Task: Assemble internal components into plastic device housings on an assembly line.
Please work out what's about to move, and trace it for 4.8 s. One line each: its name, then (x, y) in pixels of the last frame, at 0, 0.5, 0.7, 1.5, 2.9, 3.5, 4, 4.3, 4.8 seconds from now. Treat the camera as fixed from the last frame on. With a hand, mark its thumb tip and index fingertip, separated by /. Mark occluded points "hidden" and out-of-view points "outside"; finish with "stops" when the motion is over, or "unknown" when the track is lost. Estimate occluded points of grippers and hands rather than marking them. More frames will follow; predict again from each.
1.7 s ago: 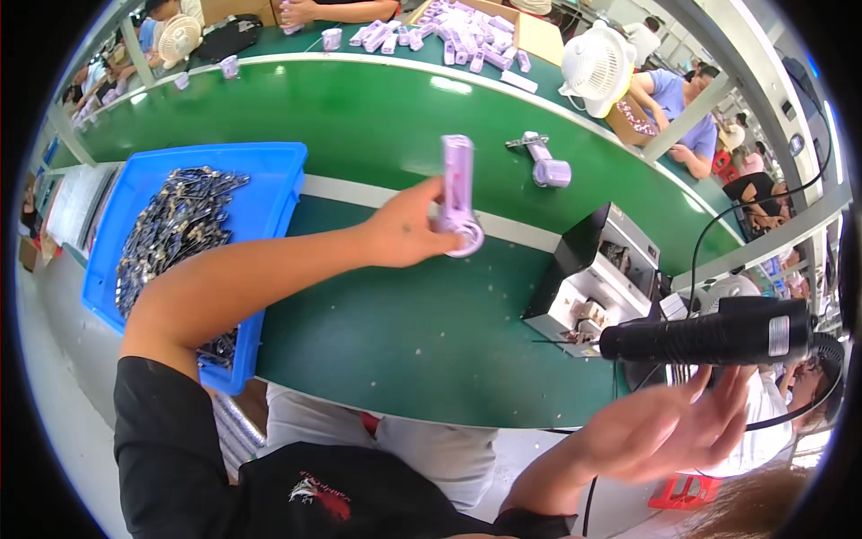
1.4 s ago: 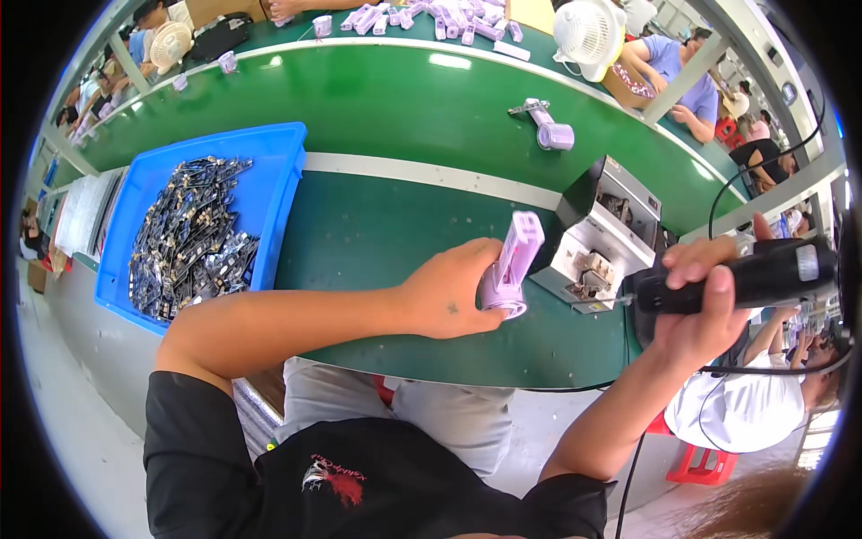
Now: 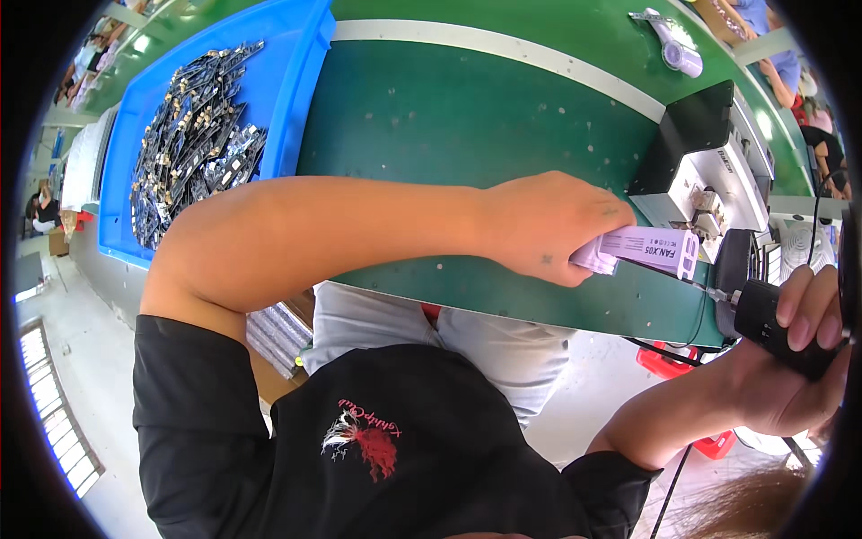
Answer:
purple plastic fan housing: (633, 249) (635, 251) (635, 250) (618, 244) (451, 133) (460, 136) (458, 139) (452, 136) (445, 150)
black electric screwdriver: (795, 327) (788, 319) (786, 310) (794, 334) hidden (798, 261) stops
small black circuit board: hidden hidden hidden hidden hidden (247, 103) (317, 65) (437, 105) (448, 122)
left hand: (584, 268)/(622, 228) (583, 268)/(621, 231) (584, 268)/(622, 229) (571, 270)/(607, 224) (233, 130)/(221, 112) (233, 126)/(225, 109) (329, 96)/(327, 56) (429, 135)/(448, 89) (436, 143)/(459, 104)

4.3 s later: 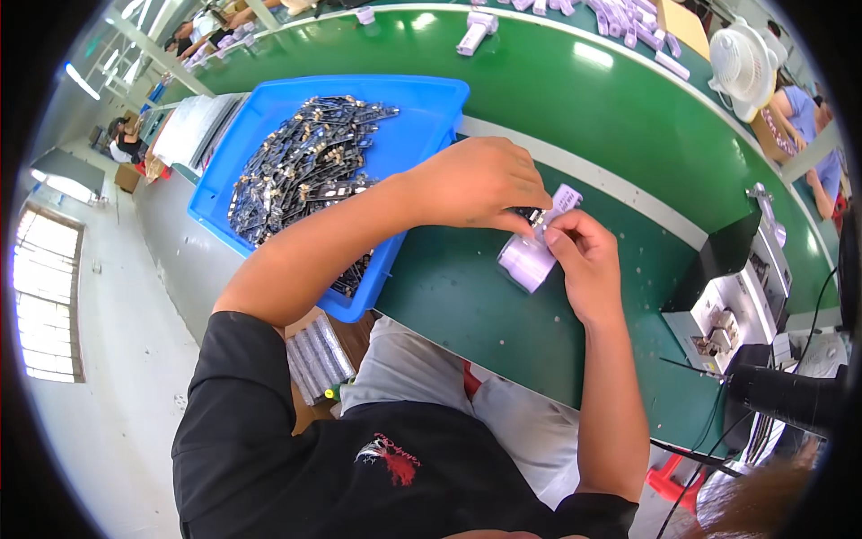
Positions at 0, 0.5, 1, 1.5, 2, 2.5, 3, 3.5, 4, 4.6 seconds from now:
purple plastic fan housing: (539, 243) (532, 247) (534, 245) (524, 264) (631, 103) (690, 160) stops
purple plastic fan housing: (477, 31) (477, 31) (477, 31) (477, 31) (477, 31) (477, 31) (566, 108) (612, 332) (616, 330) (626, 336)
black electric screwdriver: (792, 396) (792, 396) (792, 396) (792, 396) (792, 396) (792, 396) (792, 396) (817, 366) hidden (803, 397)
small black circuit board: (533, 216) (538, 230) (544, 230) hidden hidden hidden hidden hidden hidden hidden
left hand: (522, 237)/(544, 205) (525, 245)/(550, 220) (533, 245)/(552, 218) (525, 287)/(569, 235) (606, 137)/(638, 110) (550, 78)/(520, 63) (584, 70)/(573, 63) (628, 336)/(636, 326) (632, 334)/(663, 323) (649, 341)/(667, 330)
right hand: (551, 232)/(550, 232) (541, 241)/(543, 243) (549, 238)/(547, 238) (603, 213)/(603, 220) (576, 218)/(578, 226) (548, 224)/(554, 234) (575, 246)/(585, 241) (809, 391)/(838, 301) unknown

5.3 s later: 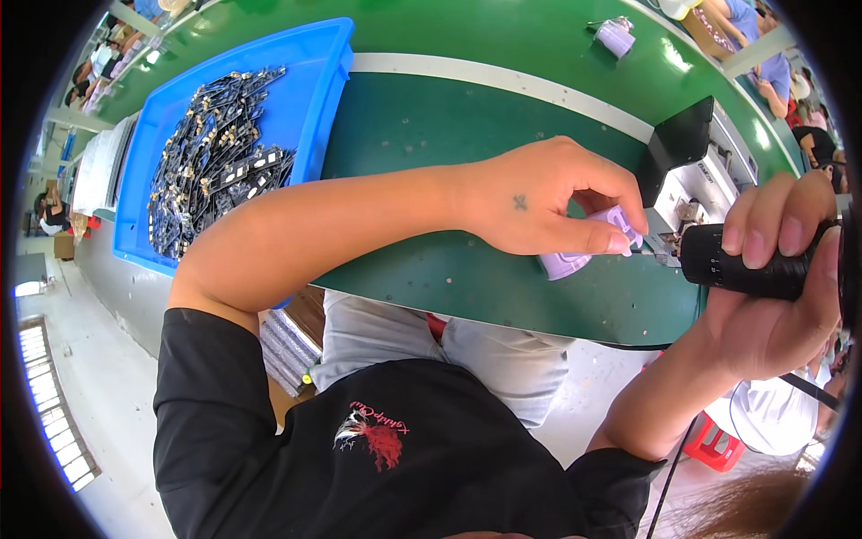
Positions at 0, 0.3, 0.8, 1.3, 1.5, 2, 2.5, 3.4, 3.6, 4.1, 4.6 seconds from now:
purple plastic fan housing: (587, 243) (587, 242) (588, 247) (585, 240) (601, 237) (507, 200) (481, 147) (496, 135) stops
black electric screwdriver: (765, 263) (761, 255) (761, 252) (799, 297) (798, 258) stops
small black circuit board: hidden hidden hidden hidden hidden hidden hidden (404, 124) (409, 127) (463, 132) (471, 119)
left hand: (616, 249)/(631, 234) (615, 250)/(630, 234) (609, 251)/(626, 235) (601, 221)/(621, 212) (603, 146)/(634, 155) (500, 111)/(515, 113) (256, 167)/(258, 138) (388, 133)/(383, 118) (378, 126)/(376, 118) (432, 142)/(436, 121) (456, 132)/(464, 111)
right hand: (833, 257)/(809, 245) (827, 231)/(793, 233) (810, 244)/(799, 109) unknown

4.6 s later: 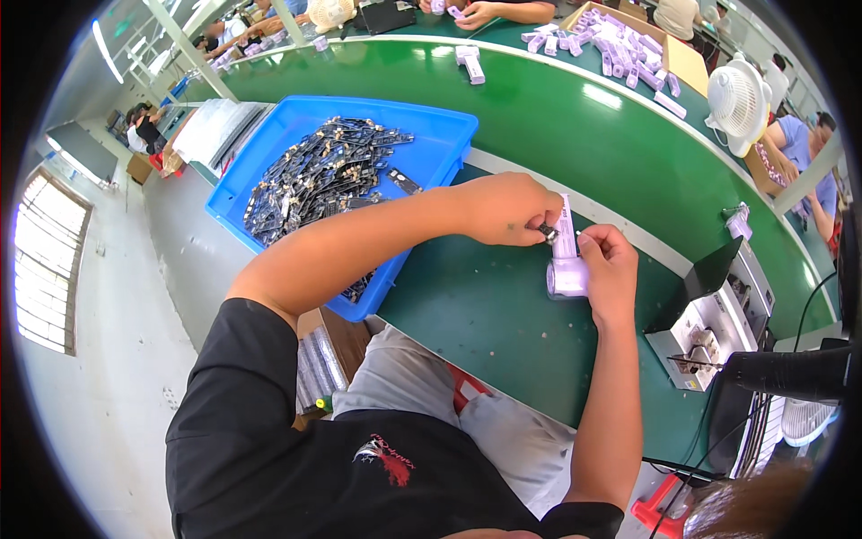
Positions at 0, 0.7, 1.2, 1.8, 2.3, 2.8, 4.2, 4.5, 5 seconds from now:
purple plastic fan housing: (566, 251) (578, 253) (575, 263) (568, 268) (565, 263) (582, 240) (656, 167) stops
purple plastic fan housing: (470, 63) (470, 63) (470, 63) (470, 63) (470, 63) (470, 63) (538, 73) (576, 122) (621, 369)
black electric screwdriver: (787, 375) (787, 375) (787, 375) (787, 375) (787, 375) (787, 375) (787, 375) (787, 375) (808, 387)
small black circuit board: (547, 232) (549, 226) (568, 237) (564, 247) (572, 242) hidden hidden hidden hidden
left hand: (533, 238)/(543, 224) (539, 251)/(549, 231) (555, 241)/(576, 226) (555, 251)/(569, 238) (560, 252)/(587, 228) (554, 268)/(596, 233) (564, 99)/(551, 92) (580, 95)/(576, 81) (632, 356)/(655, 354)
right hand: (584, 236)/(582, 237) (591, 240)/(590, 241) (577, 248)/(577, 248) (569, 254)/(571, 254) (583, 236)/(583, 238) (612, 231)/(622, 230) (575, 233)/(584, 230) (632, 352)/(671, 333) (805, 372)/(839, 319)

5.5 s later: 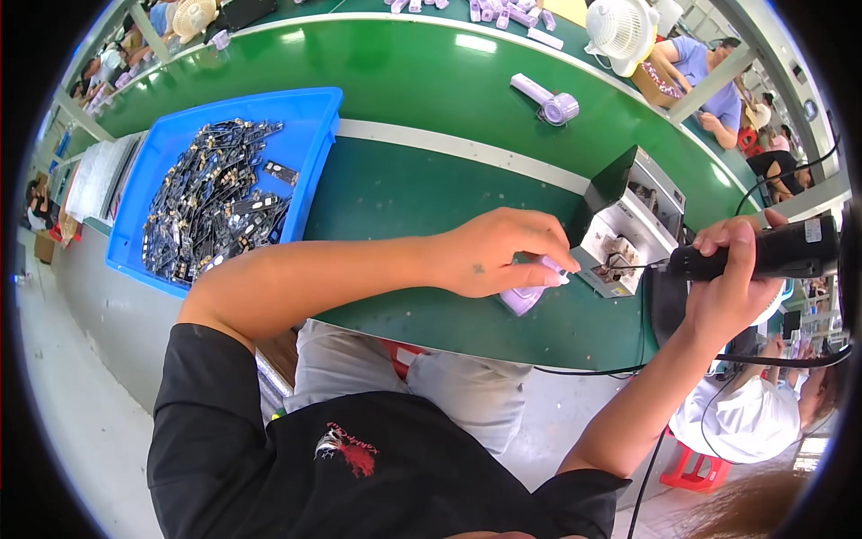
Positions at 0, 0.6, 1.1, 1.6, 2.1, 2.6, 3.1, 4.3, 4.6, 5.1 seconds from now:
purple plastic fan housing: (531, 287) (482, 267) (487, 265) (491, 264) (495, 274) (516, 289) (515, 283) (490, 271) (428, 282) (439, 206)
black electric screwdriver: (757, 253) (693, 293) (675, 274) (689, 271) (663, 265) (669, 257) (671, 261) (706, 259) stops
small black circuit board: (280, 172) (280, 172) (280, 172) (280, 172) (280, 172) (280, 172) (280, 172) (280, 172) (280, 172) (299, 172)
left hand: (547, 284)/(571, 272) (574, 278)/(586, 281) (574, 279)/(585, 282) (573, 278)/(584, 281) (571, 280)/(584, 278) (560, 278)/(573, 274) (557, 280)/(574, 275) (519, 190)/(541, 187) (461, 198)/(474, 189) (302, 187)/(311, 172)
right hand: (738, 223)/(761, 202) (772, 269)/(723, 279) (756, 232)/(700, 250) (751, 184)/(706, 215) (727, 247)/(697, 177) (684, 246)/(649, 242) (694, 271)/(673, 165) (529, 264)/(536, 233) (472, 240)/(475, 228) (471, 172)/(469, 172)

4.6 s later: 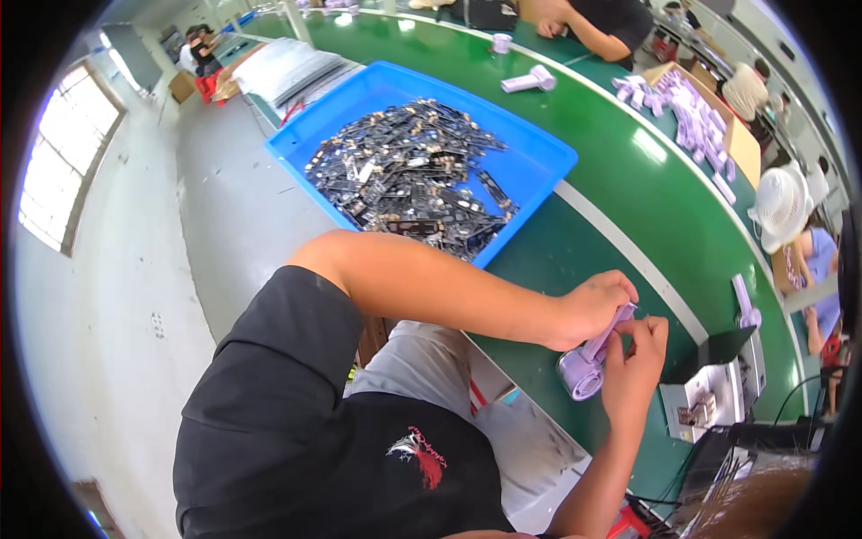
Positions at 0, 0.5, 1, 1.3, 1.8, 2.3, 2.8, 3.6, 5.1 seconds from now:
purple plastic fan housing: (594, 354) (609, 299) (610, 297) (608, 308) (609, 315) (611, 315) (607, 316) (648, 275) (715, 237)
purple plastic fan housing: (531, 81) (531, 81) (531, 81) (531, 81) (531, 81) (531, 81) (531, 81) (531, 81) (664, 212)
small black circuit board: (494, 190) (505, 197) (615, 209) (631, 271) (629, 281) (628, 294) (627, 299) hidden hidden
left hand: (626, 300)/(635, 298) (496, 210)/(508, 202) (615, 223)/(605, 203) (617, 289)/(622, 270) (612, 293)/(623, 275) (607, 302)/(623, 288) (609, 308)/(624, 291) (622, 289)/(655, 272) (662, 191)/(684, 176)
right hand: (616, 337)/(624, 329) (633, 280)/(631, 280) (638, 285)/(636, 286) (629, 289)/(628, 289) (625, 294)/(623, 295) (621, 301)/(621, 303) (619, 305)/(619, 307) (668, 296)/(669, 296) (701, 455)/(743, 507)

